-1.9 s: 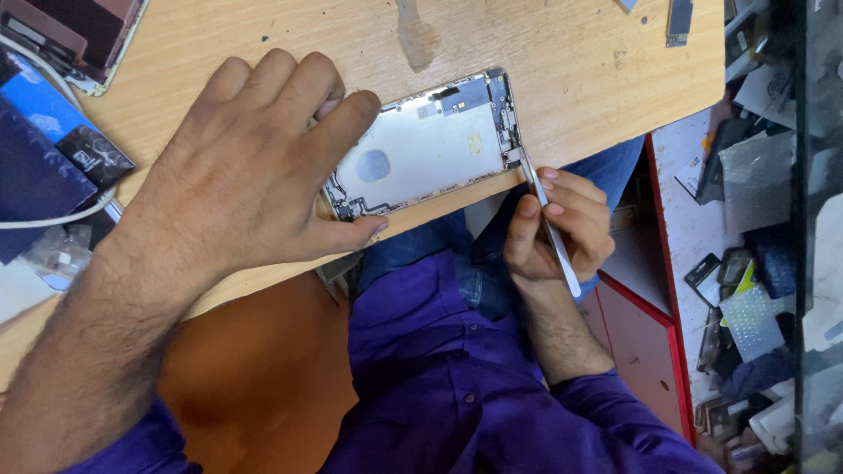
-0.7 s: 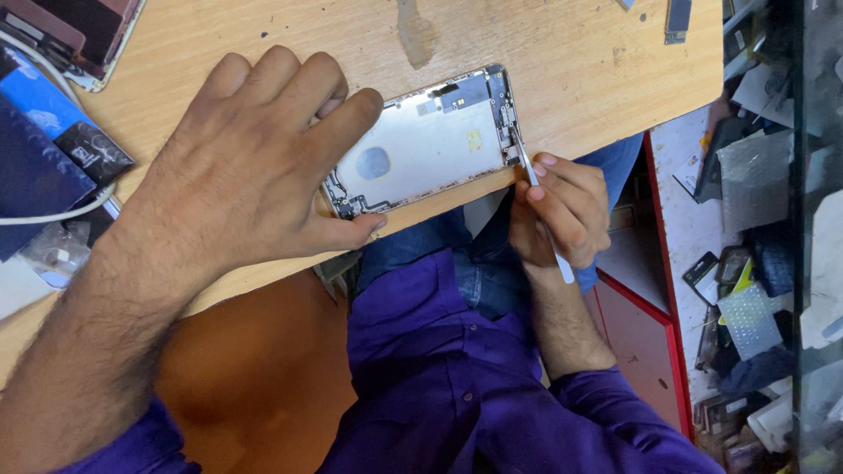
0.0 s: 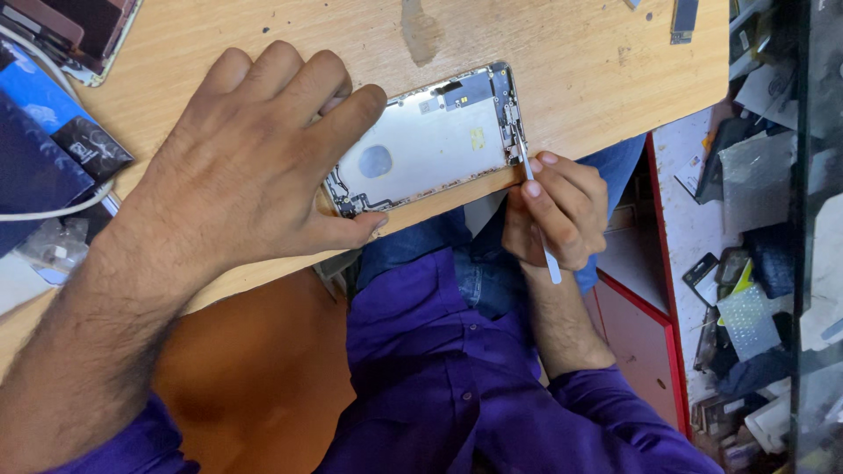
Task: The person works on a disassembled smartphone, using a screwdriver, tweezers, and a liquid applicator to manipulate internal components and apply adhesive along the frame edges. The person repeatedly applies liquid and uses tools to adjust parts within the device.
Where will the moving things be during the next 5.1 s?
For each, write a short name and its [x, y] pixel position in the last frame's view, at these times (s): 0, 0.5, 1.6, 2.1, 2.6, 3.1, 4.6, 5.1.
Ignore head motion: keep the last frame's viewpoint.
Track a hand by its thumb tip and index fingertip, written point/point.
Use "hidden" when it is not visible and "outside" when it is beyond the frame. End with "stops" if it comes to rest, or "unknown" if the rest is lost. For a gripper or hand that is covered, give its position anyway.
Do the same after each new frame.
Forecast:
metal tweezers: [537, 204] [537, 198] [533, 191] [534, 192] [539, 195] [527, 194] [524, 165] [524, 161]
right hand: [512, 186]/[531, 185] [510, 184]/[528, 177] [509, 184]/[531, 184] [508, 183]/[528, 185] [516, 192]/[540, 190] [507, 178]/[522, 190] [514, 171]/[524, 172] [508, 166]/[526, 170]

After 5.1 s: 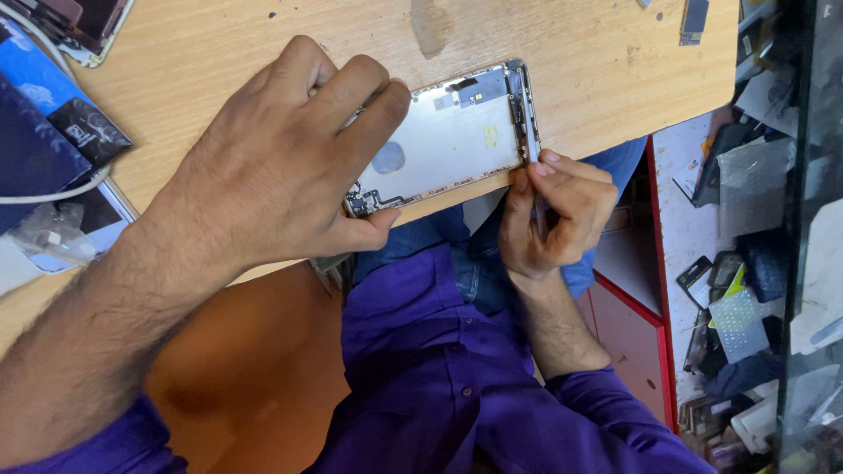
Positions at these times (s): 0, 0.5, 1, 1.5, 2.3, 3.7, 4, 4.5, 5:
metal tweezers: [533, 161] [518, 177] [696, 234] [728, 229] [668, 86] [663, 94] [657, 105] [637, 88] [628, 58]
left hand: [376, 218]/[391, 96] [381, 215]/[385, 93] [382, 220]/[375, 103] [382, 225]/[376, 111] [387, 221]/[380, 104] [391, 226]/[382, 107] stops
right hand: [517, 165]/[535, 170] [509, 196]/[527, 200] [694, 219]/[749, 224] [665, 224]/[693, 220] [581, 82]/[609, 73] [575, 81]/[607, 79] [566, 81]/[590, 87] [562, 80]/[569, 83] [564, 86]/[559, 84]

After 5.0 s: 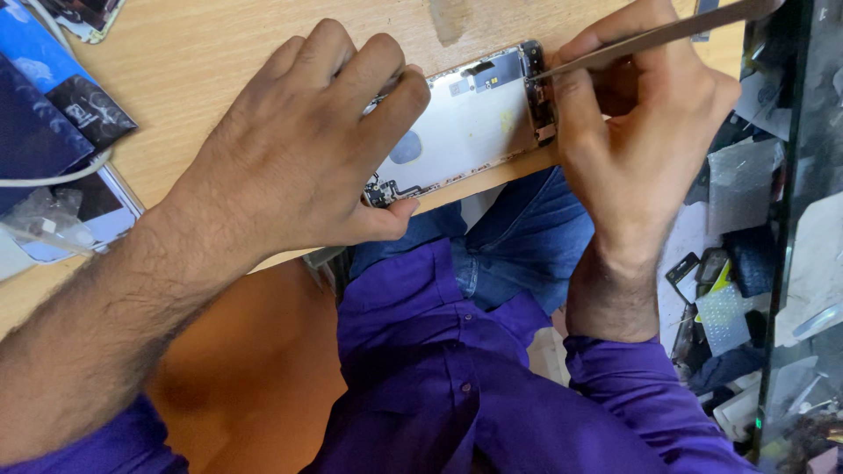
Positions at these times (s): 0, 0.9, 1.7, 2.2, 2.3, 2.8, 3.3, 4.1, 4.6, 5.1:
metal tweezers: [652, 39] [653, 70] [641, 47] [667, 48] [666, 48] [665, 57] [628, 45] [670, 56] [653, 73] [636, 48]
right hand: [586, 67]/[582, 65] [594, 82]/[589, 82] [603, 78]/[599, 65] [600, 77]/[600, 66] [599, 78]/[599, 66] [588, 82]/[595, 71] [589, 78]/[594, 58] [583, 68]/[604, 55] [574, 77]/[585, 78] [580, 60]/[606, 45]

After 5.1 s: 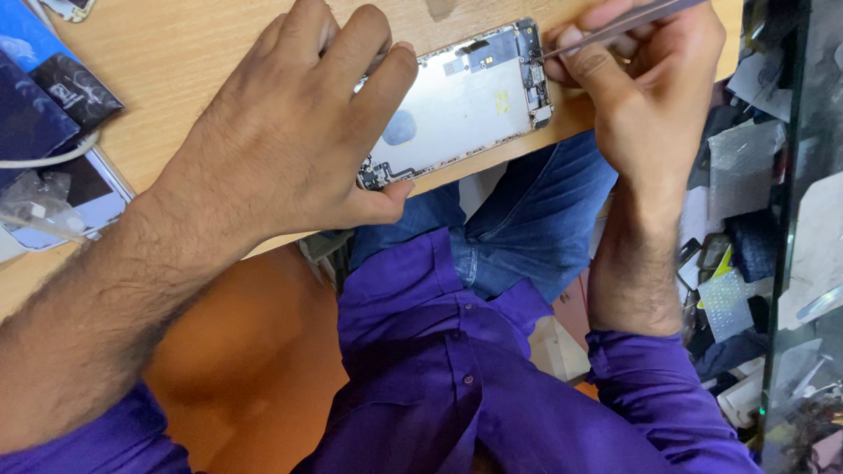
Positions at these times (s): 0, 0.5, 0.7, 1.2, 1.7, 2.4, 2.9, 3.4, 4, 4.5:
metal tweezers: [635, 20] [681, 37] [685, 48] [685, 47] [828, 76] [705, 52] stops
silver phone housing: [443, 105] [442, 105] [443, 106] [444, 108] [452, 106] [461, 111] [478, 115] [466, 107] [451, 97] [441, 95]
yellow-green screwdriver: hidden hidden hidden hidden hidden hidden hidden hidden [736, 165] outside
left hand: [394, 187]/[388, 54] [397, 186]/[387, 52] [396, 187]/[389, 52] [394, 190]/[389, 53] [396, 192]/[400, 50] [395, 194]/[403, 60] [407, 196]/[409, 71] [398, 183]/[407, 52] [391, 178]/[387, 30] [383, 175]/[376, 39]
right hand: [577, 36]/[603, 18] [577, 38]/[603, 35] [582, 47]/[610, 44] [578, 50]/[610, 45] [721, 60]/[783, 36] outside unknown

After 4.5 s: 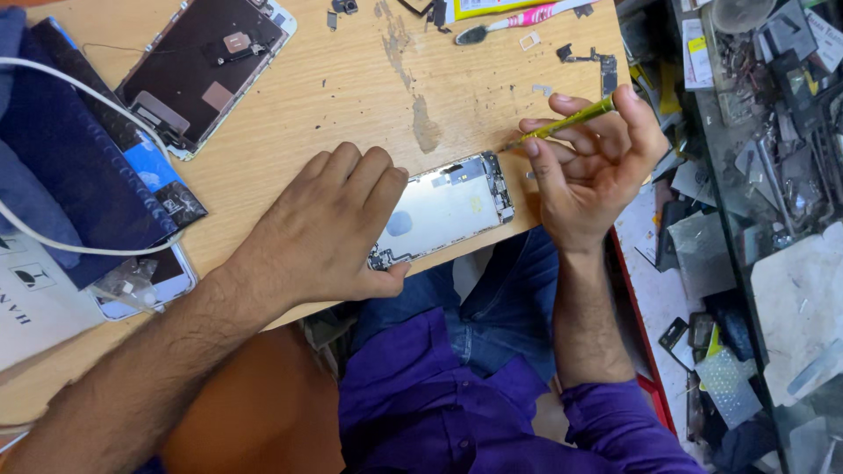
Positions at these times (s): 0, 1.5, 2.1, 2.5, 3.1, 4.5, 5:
yellow-green screwdriver: [566, 121] [551, 127] [564, 128] [676, 113] [654, 101] [557, 117] [539, 123]
right hand: [535, 138]/[625, 100] [525, 137]/[566, 107] [548, 135]/[633, 110] [651, 120]/[670, 104] [606, 128]/[672, 77] [528, 142]/[617, 98] [512, 143]/[591, 93]

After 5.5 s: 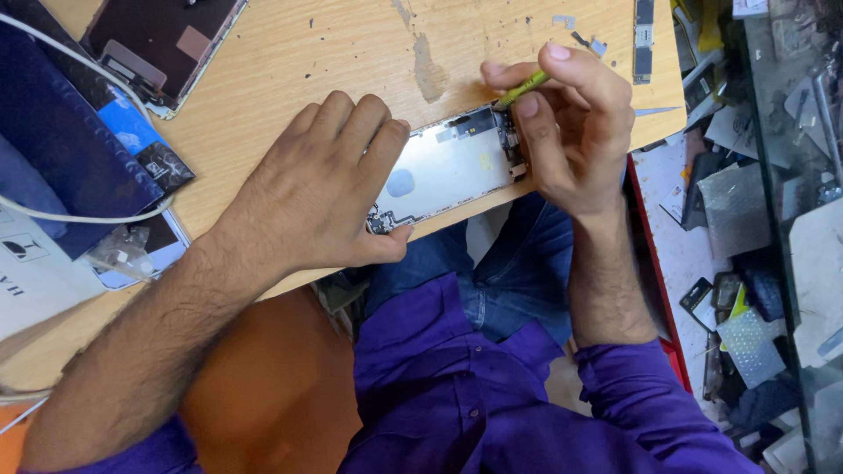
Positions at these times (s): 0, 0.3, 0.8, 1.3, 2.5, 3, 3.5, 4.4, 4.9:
metal tweezers: [645, 112] [645, 112] [645, 112] [645, 112] [645, 112] [645, 112] [645, 112] [830, 63] [828, 29]
yellow-green screwdriver: [527, 86] [526, 84] [527, 76] [543, 77] [623, 23] hidden hidden hidden hidden
right hand: [519, 99]/[559, 55] [512, 108]/[558, 61] [501, 100]/[569, 50] [503, 108]/[584, 42] [573, 60]/[587, 5] unknown

